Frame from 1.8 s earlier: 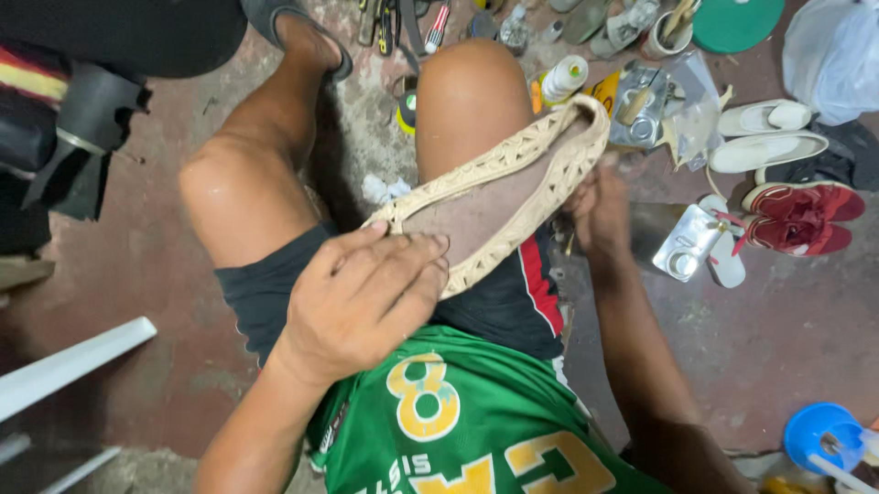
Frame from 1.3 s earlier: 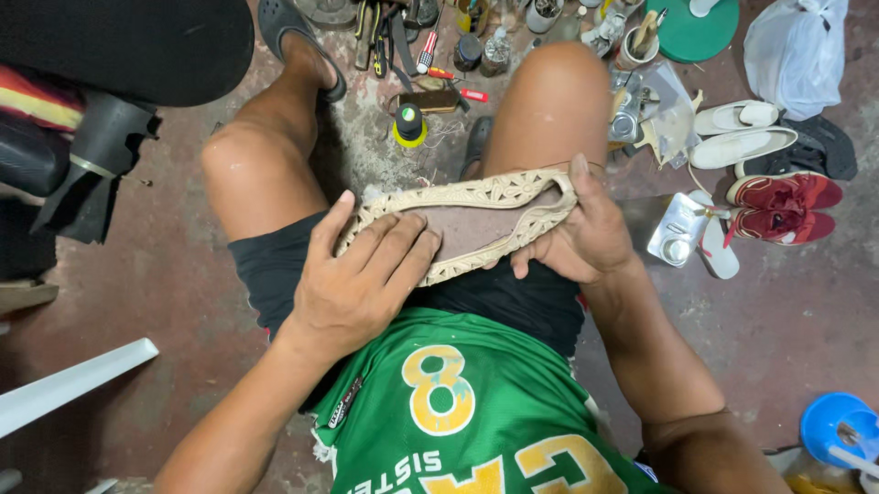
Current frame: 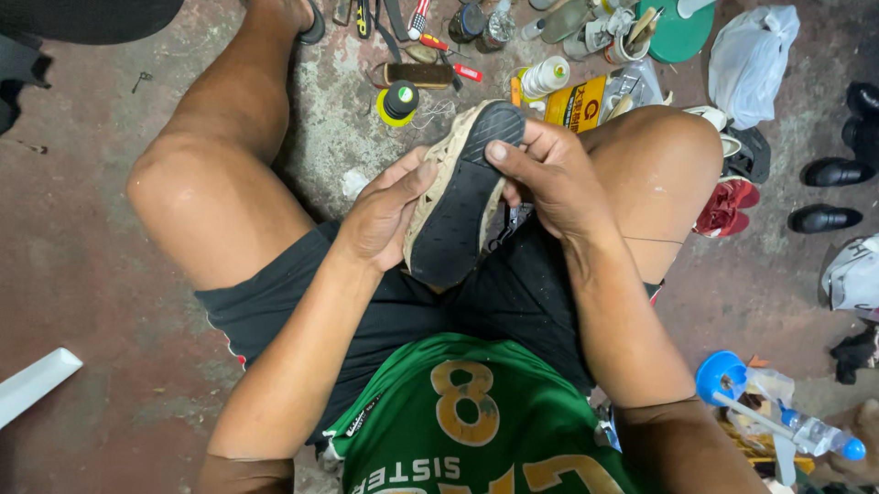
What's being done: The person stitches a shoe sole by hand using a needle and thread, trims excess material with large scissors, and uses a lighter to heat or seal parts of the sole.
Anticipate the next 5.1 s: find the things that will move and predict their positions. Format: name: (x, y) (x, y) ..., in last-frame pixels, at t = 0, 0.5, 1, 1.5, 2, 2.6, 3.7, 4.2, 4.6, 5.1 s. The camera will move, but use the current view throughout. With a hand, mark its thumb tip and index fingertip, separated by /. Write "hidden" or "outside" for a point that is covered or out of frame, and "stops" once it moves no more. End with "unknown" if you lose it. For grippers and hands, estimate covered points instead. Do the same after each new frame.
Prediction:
cream cut-out shoe with black sole: (460, 192) (425, 167) (388, 143) (340, 159) (432, 177) (439, 123) hidden hidden hidden (319, 107)
left hand: (424, 169)/(450, 153) (410, 168)/(416, 158) (377, 142)/(388, 122) (164, 104)/(266, 80) (275, 161)/(368, 159) (381, 199)/(355, 171) unknown
right hand: (488, 147)/(476, 146) (446, 148)/(440, 117) (432, 183)/(427, 133) (430, 201)/(419, 173) (519, 149)/(523, 101) (600, 135)/(650, 72) (545, 279)/(559, 262) (520, 235)/(527, 242) (495, 220)/(516, 210) (469, 139)/(475, 116)

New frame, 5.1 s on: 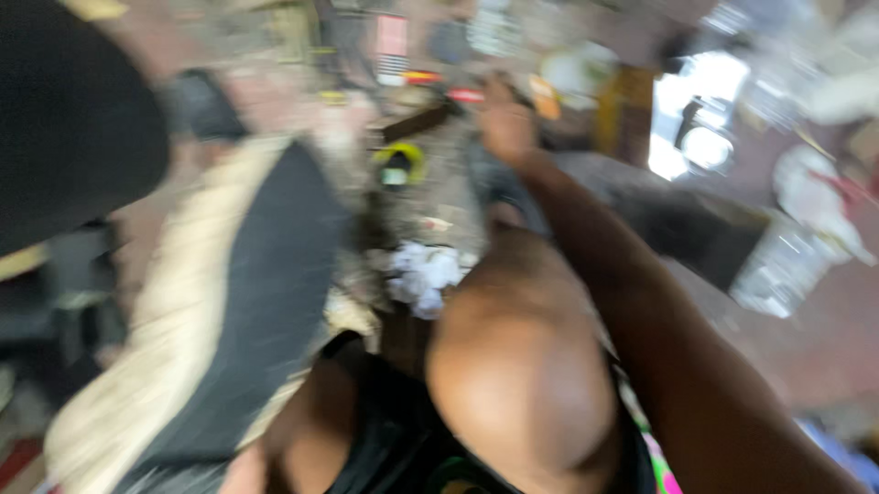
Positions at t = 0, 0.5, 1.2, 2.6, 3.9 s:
cream cut-out shoe with black sole: (213, 322) (241, 311) outside outside (174, 459)
red lighter: (466, 95) (501, 143) outside (342, 492) outside
left hand: (79, 470)/(114, 356) outside/(149, 360) outside/(158, 485) outside outside/(82, 486)
right hand: (480, 105)/(480, 71) (506, 140)/(507, 157) outside (323, 442)/(336, 475) outside/(707, 488)

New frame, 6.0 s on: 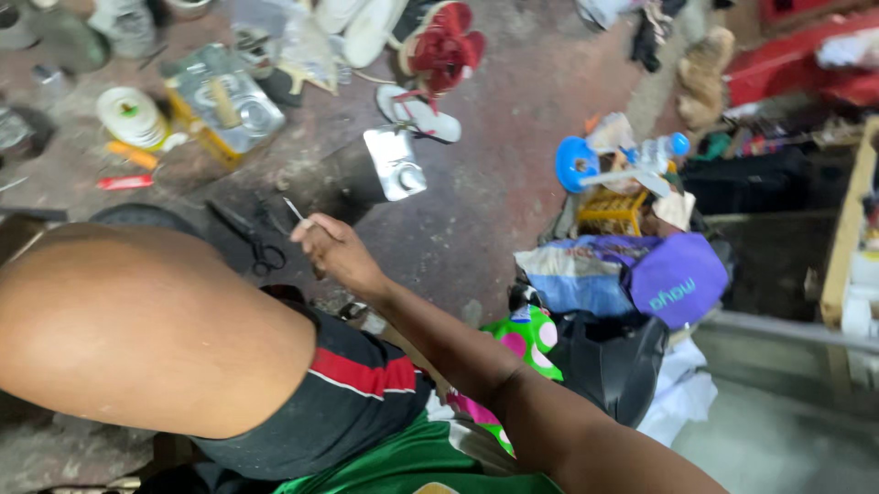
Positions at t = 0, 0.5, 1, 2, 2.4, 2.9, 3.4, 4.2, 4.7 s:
brass-handled stitching awl: (305, 225) hidden hidden outside outside outside outside (168, 490) (196, 484)
right hand: (302, 228)/(290, 235) outside outside outside outside outside (193, 467)/(134, 493) (198, 464)/(167, 474) (231, 454)/(184, 478)

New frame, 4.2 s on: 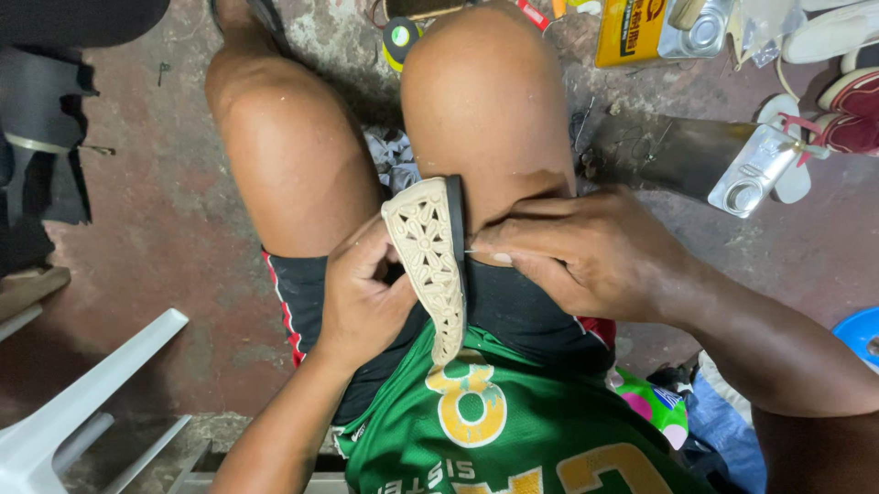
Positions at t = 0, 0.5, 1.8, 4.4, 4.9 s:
cream cut-out shoe with black sole: (431, 263) (440, 277) (443, 278) hidden hidden
brass-handled stitching awl: (475, 252) (485, 266) hidden outside outside
left hand: (438, 259)/(432, 230) (440, 285)/(446, 264) (439, 291)/(454, 272) (379, 94)/(375, 99) (337, 72)/(321, 76)
right hand: (507, 257)/(484, 242) (518, 272)/(488, 256) (478, 274)/(473, 263) outside outside

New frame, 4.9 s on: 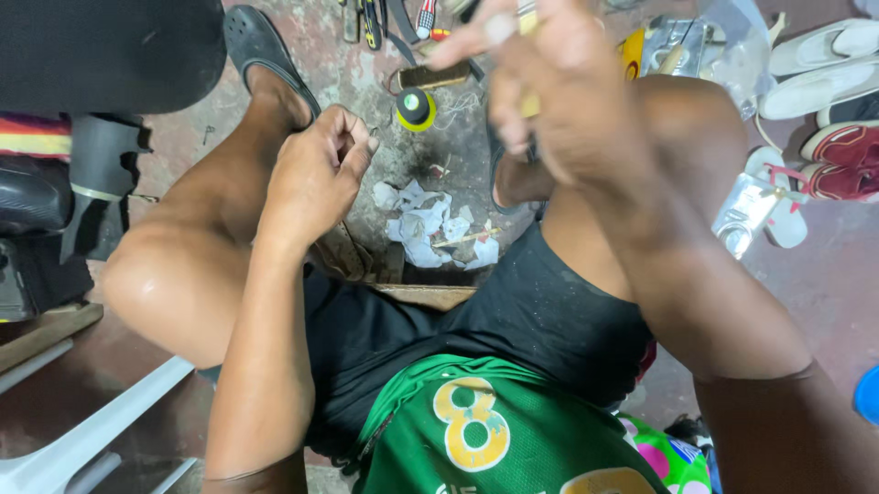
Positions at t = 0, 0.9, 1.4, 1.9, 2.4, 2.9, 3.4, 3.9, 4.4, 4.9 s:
cream cut-out shoe with black sole: hidden hidden hidden hidden hidden outside (499, 197) (397, 287) (397, 290) (401, 282)
brass-handled stitching awl: (529, 62) (461, 54) (539, 26) (537, 15) outside (536, 100) (496, 185) (466, 250) (421, 267) (422, 254)
length of black thread: (372, 133) (369, 85) (401, 76) (442, 113) (454, 88) hidden hidden hidden (468, 299) (471, 298)
left hand: (372, 141)/(358, 145) (331, 80)/(311, 75) (339, 103)/(337, 100) (445, 126)/(427, 111) (418, 149)/(419, 158) (153, 275)/(191, 283) (218, 331)/(253, 296) (354, 280)/(365, 264) (382, 279)/(390, 268) (390, 276)/(393, 265)
right hand: (495, 28)/(487, 29) (398, 92)/(420, 49) (469, 43)/(473, 34) (468, 38)/(469, 29) outside (504, 41)/(508, 38) (496, 113)/(491, 108) (441, 265)/(426, 259) (430, 270)/(415, 256) (440, 264)/(427, 252)

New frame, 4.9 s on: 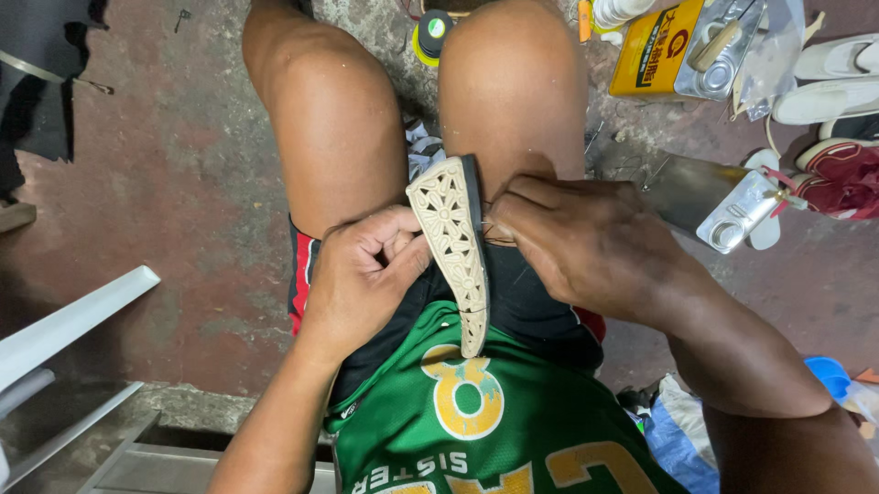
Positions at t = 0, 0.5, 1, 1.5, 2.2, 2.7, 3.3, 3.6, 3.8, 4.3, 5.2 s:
cream cut-out shoe with black sole: (452, 251) (455, 255) (470, 258) (468, 246) (446, 207) (348, 168) outside outside (499, 7) (406, 193) (379, 176)
brass-handled stitching awl: (489, 225) (508, 228) (526, 232) (546, 207) (674, 144) outside hidden outside outside (563, 144) outside
length of black thread: (519, 279) (526, 254) (533, 228) (542, 197) (558, 212) (654, 251) hidden hidden hidden (442, 191) (629, 132)
left hand: (434, 243)/(437, 232) (450, 254)/(455, 242) (456, 269)/(467, 235) (493, 266)/(455, 240) (439, 230)/(423, 234) (325, 189)/(314, 170) (398, 133)/(347, 19) (274, 45)/outside (245, 43)/outside (362, 169)/(378, 143) (375, 189)/(368, 175)
right hand: (506, 238)/(497, 223) (490, 253)/(520, 232) (520, 246)/(582, 224) (545, 224)/(568, 198) (702, 154)/(687, 125) outside outside outside outside (476, 148)/(483, 121) (795, 101)/(807, 99)

